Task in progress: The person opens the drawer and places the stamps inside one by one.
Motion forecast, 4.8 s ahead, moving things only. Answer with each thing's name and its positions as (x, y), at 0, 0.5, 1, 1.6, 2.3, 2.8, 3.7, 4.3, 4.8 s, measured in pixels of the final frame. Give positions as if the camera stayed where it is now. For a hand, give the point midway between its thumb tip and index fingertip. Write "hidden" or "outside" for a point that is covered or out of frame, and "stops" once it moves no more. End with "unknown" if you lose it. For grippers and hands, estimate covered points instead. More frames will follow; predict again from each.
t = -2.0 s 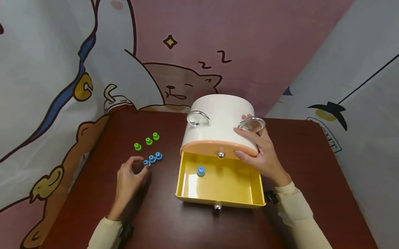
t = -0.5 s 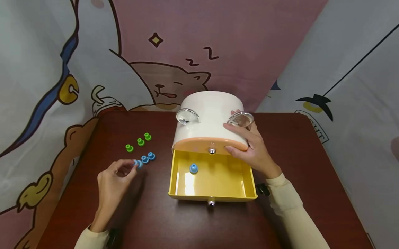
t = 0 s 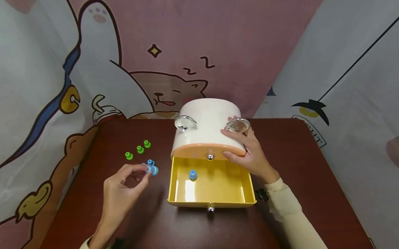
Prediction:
blue stamp: (153, 170) (178, 176) (196, 184) (202, 185) stops
left hand: (152, 173) (178, 178) (198, 185) (206, 188) (208, 185) (183, 174) (150, 164) (147, 165) (147, 166)

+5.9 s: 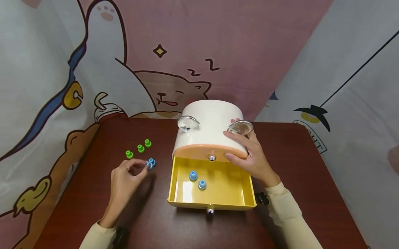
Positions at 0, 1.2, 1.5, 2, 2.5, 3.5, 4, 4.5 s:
blue stamp: (148, 165) (195, 170) (204, 173) (211, 175) stops
left hand: (151, 166) (197, 170) (206, 174) (215, 175) (217, 175) (177, 163) (163, 164) (157, 163)

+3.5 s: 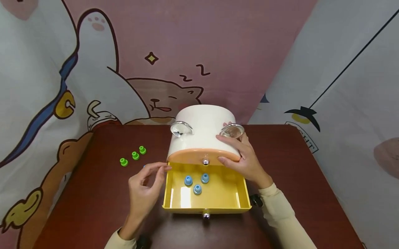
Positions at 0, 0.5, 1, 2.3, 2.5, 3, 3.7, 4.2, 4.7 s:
blue stamp: (147, 169) (147, 169) (147, 169) (155, 169) (155, 170) (155, 167) (156, 165) (186, 173) (213, 182)
left hand: (171, 168) (158, 170) (151, 169) (157, 171) (158, 171) (156, 169) (156, 166) (186, 173) (212, 181)

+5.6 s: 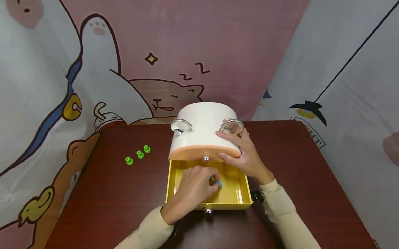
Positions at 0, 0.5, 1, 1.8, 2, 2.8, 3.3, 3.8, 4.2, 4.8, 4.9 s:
yellow drawer: (209, 186) (209, 186) (209, 186) (209, 186) (208, 186) (207, 176) (207, 170) (206, 168) (205, 167) (203, 165) (203, 165)
left hand: (223, 184) (222, 184) (216, 203) (210, 219) (209, 217) (211, 199) (211, 185) (211, 177) (209, 174) (197, 179) (199, 180)
right hand: (223, 144) (222, 144) (223, 145) (224, 144) (224, 145) (226, 146) (225, 155) stops

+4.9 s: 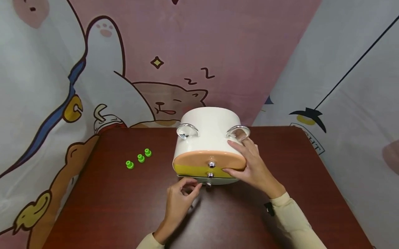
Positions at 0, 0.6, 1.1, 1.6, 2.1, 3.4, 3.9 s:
left hand: (203, 185) (213, 185) (215, 184) (215, 185) (216, 197) (171, 195) (141, 177)

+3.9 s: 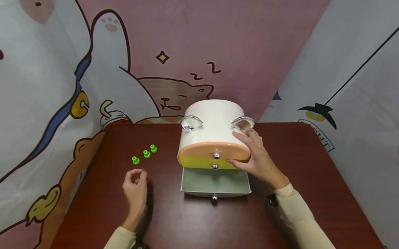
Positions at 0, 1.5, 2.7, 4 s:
green stamp: (135, 160) (138, 161) (196, 176) (208, 181)
left hand: (147, 173) (139, 160) (198, 178) (206, 176)

